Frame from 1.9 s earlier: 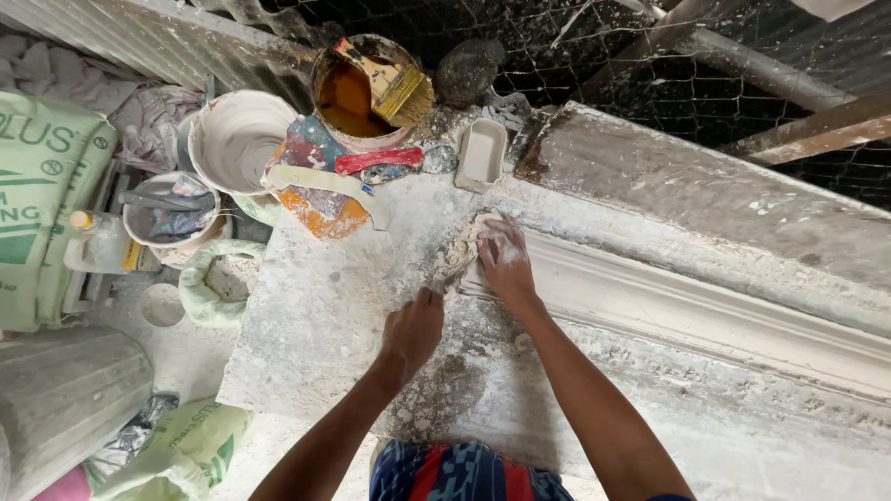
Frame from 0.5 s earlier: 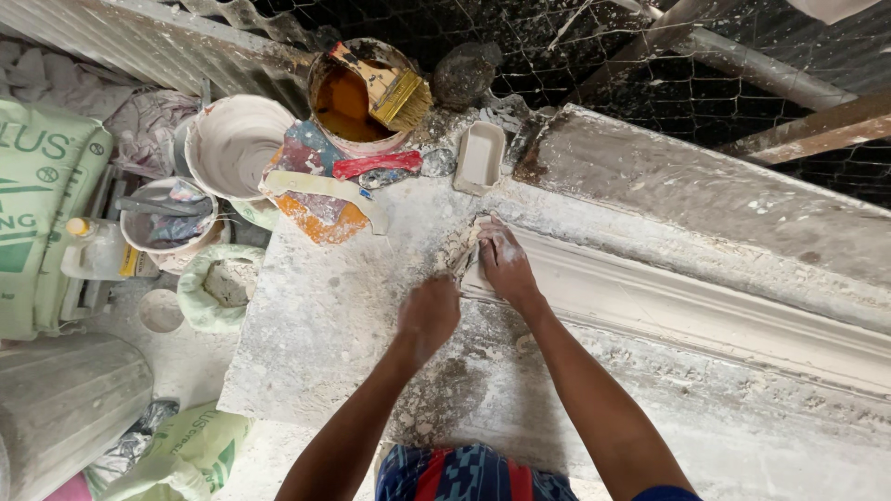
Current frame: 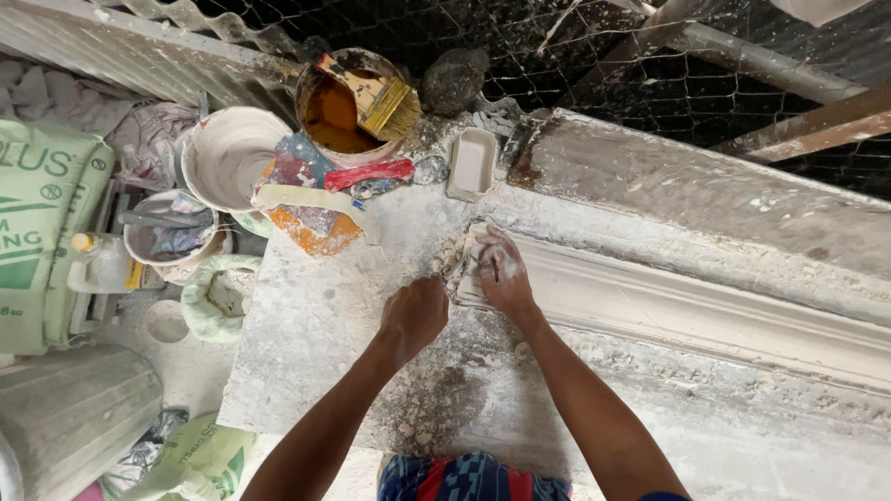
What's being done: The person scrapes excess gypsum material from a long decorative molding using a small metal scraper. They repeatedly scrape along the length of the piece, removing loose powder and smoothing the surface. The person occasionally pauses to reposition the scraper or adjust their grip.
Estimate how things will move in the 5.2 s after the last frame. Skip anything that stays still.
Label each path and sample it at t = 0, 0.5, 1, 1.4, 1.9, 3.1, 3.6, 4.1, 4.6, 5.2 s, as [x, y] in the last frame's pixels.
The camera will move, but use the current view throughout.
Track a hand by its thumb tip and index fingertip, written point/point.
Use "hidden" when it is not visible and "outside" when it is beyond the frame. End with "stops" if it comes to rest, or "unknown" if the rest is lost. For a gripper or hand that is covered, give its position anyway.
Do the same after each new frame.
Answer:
small metal scraper: [450, 270] [460, 257] [462, 249] [464, 243] [439, 238] hidden hidden [240, 288] [232, 316] [421, 295]
left hand: [442, 292]/[436, 295] [446, 290]/[446, 292] [479, 265]/[464, 269] [448, 263]/[446, 267] [428, 243]/[423, 249] [257, 333]/[215, 318] [239, 272]/[247, 269] [241, 313]/[243, 314] [231, 345]/[236, 338] [436, 334]/[421, 304]
right hand: [482, 252]/[478, 242] [487, 260]/[482, 256] [470, 258]/[476, 235] [481, 261]/[481, 256] [482, 256]/[480, 249] [436, 323]/[447, 294] [414, 336]/[404, 322] [413, 333]/[403, 320] [413, 333]/[402, 321] [481, 350]/[479, 330]

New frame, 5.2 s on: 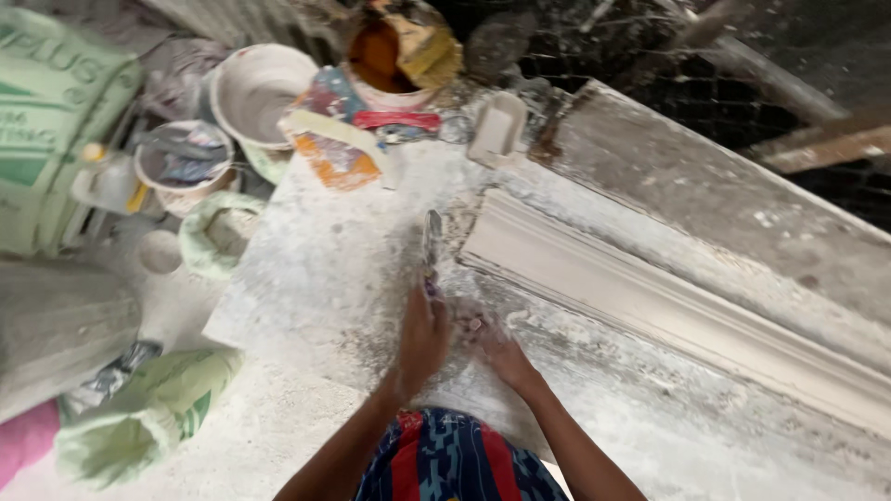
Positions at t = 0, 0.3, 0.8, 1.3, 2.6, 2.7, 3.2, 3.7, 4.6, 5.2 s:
small metal scraper: [430, 257] [543, 283] [607, 252] [533, 218] [244, 188] [254, 194] [427, 219] [536, 226] [624, 269] [657, 271]
left hand: [438, 297]/[428, 266] [526, 321]/[526, 281] [573, 271]/[573, 260] [506, 243]/[507, 230] [273, 204]/[238, 194] [290, 207]/[247, 197] [415, 250]/[406, 222] [480, 212]/[520, 212] [607, 248]/[615, 255] [635, 249]/[661, 261]
right hand: [476, 326]/[476, 309] [538, 315]/[549, 282] [615, 266]/[606, 243] [545, 235]/[531, 216] [481, 336]/[478, 306] [480, 341]/[484, 307] [550, 350]/[548, 338] [631, 377]/[658, 373] [659, 405]/[684, 398] [715, 433]/[724, 420]

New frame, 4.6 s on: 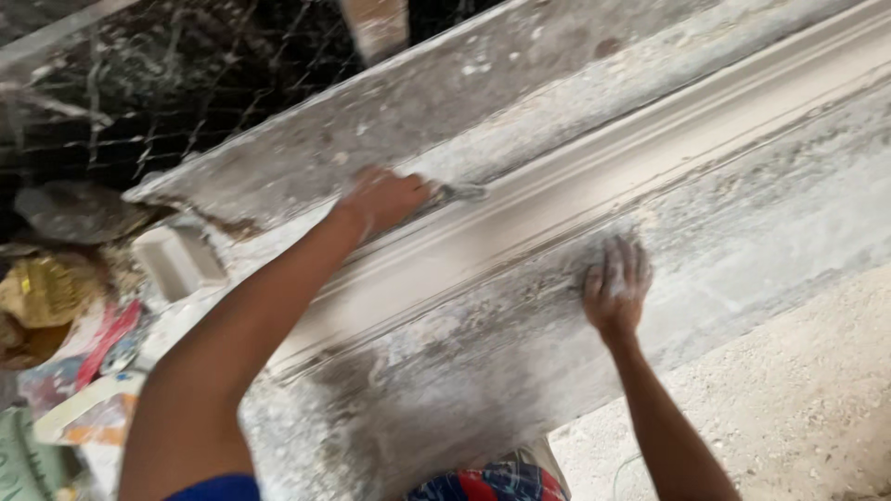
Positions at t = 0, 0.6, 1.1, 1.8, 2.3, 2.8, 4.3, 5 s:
small metal scraper: [448, 193] [473, 166] [635, 93] [692, 50] [634, 86] [766, 8] outside outside
left hand: [412, 197]/[431, 189] [428, 177]/[468, 154] [602, 96]/[609, 92] [660, 53]/[662, 50] [607, 94]/[628, 72] [738, 18]/[749, 8] outside outside
right hand: [598, 264]/[611, 238] [662, 245]/[662, 223] [747, 182]/[762, 154] [737, 193]/[760, 163] outside outside outside outside

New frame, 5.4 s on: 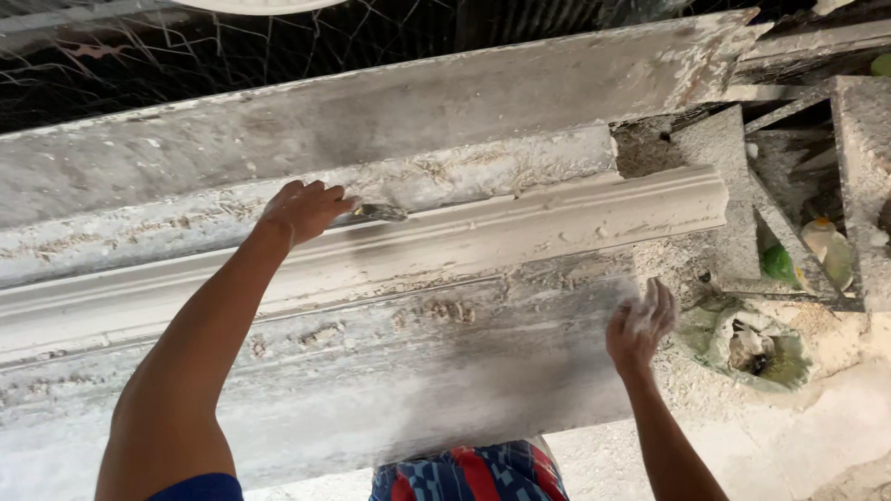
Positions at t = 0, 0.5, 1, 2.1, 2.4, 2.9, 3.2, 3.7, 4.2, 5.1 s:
small metal scraper: [362, 212] [476, 186] [494, 210] [476, 185] [502, 186] [499, 192] [518, 196] [535, 192] [612, 173] [501, 188]
left hand: [333, 212]/[359, 200] [443, 192]/[464, 175] [448, 222]/[474, 204] [436, 200]/[455, 182] [472, 195]/[475, 186] [447, 202]/[489, 198] [486, 197]/[504, 189] [498, 204]/[516, 195] [581, 188]/[588, 178] [484, 195]/[478, 188]
right hand: [618, 297]/[637, 276] [617, 301]/[640, 279] [619, 301]/[641, 282] [618, 300]/[643, 284] stops

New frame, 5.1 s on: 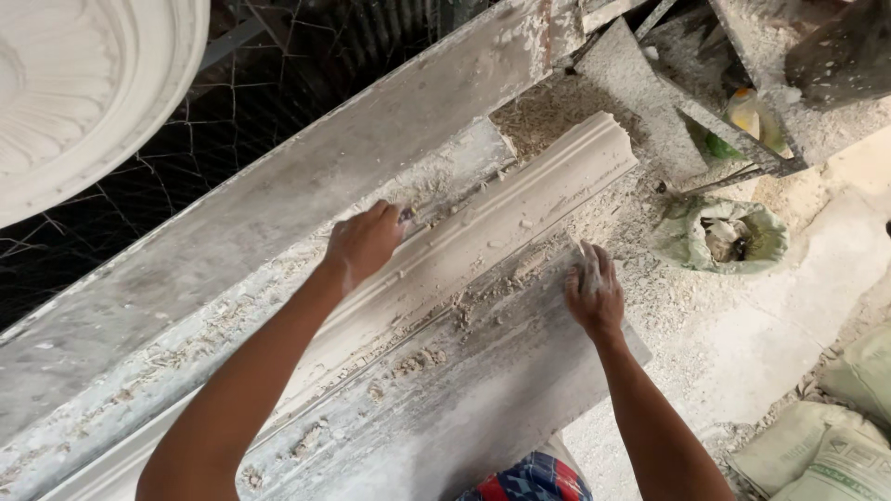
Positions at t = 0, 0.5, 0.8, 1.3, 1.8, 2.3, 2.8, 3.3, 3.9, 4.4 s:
small metal scraper: [411, 216] [429, 226] [417, 234] [453, 213] [487, 192] [529, 162] [534, 159] [590, 130] [437, 177] [437, 162]
left hand: [397, 230]/[390, 224] [386, 248]/[405, 230] [384, 247]/[404, 238] [405, 231]/[425, 219] [456, 204]/[453, 205] [497, 171]/[489, 175] [506, 161]/[500, 163] [561, 135]/[555, 135] [420, 185]/[434, 196] [420, 202]/[426, 184]
right hand: [576, 266]/[591, 240] [577, 271]/[591, 245] [576, 271]/[592, 246] [577, 275]/[589, 248] [575, 273]/[590, 246] [574, 275]/[589, 246] [569, 282]/[584, 254] [569, 282]/[584, 253] [556, 273]/[574, 245] [563, 286]/[569, 256]

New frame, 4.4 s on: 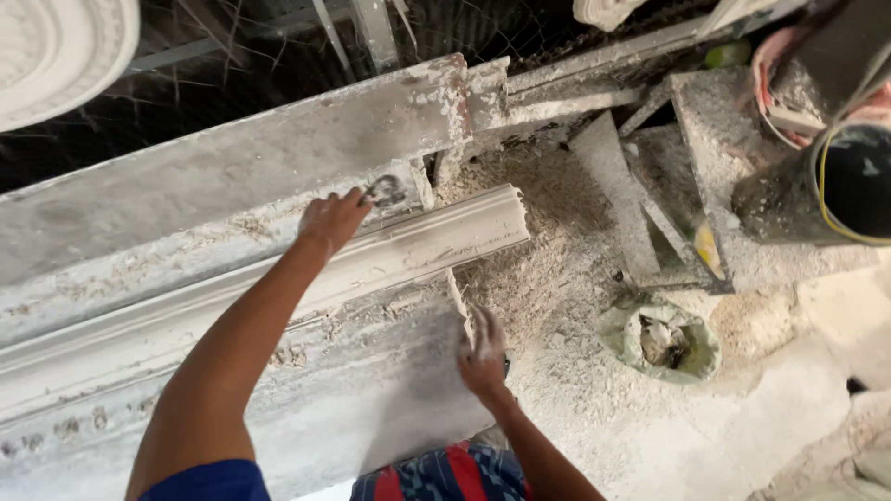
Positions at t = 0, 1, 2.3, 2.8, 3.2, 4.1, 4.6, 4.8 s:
small metal scraper: [376, 193] [503, 245] [540, 247] [536, 223] [533, 187] [574, 236] [521, 274] [449, 294]
left hand: [350, 223]/[362, 210] [503, 265]/[499, 241] [413, 239]/[401, 218] [413, 241]/[402, 218] [415, 241]/[403, 221] [439, 247]/[433, 225] [496, 308]/[495, 290] [427, 327]/[445, 304]
right hand: [461, 336]/[473, 310] [541, 303]/[531, 284] [554, 266]/[552, 258] [547, 235]/[545, 228] [550, 209]/[543, 206] [573, 269]/[576, 261] [542, 347]/[535, 323] [564, 334]/[553, 316]

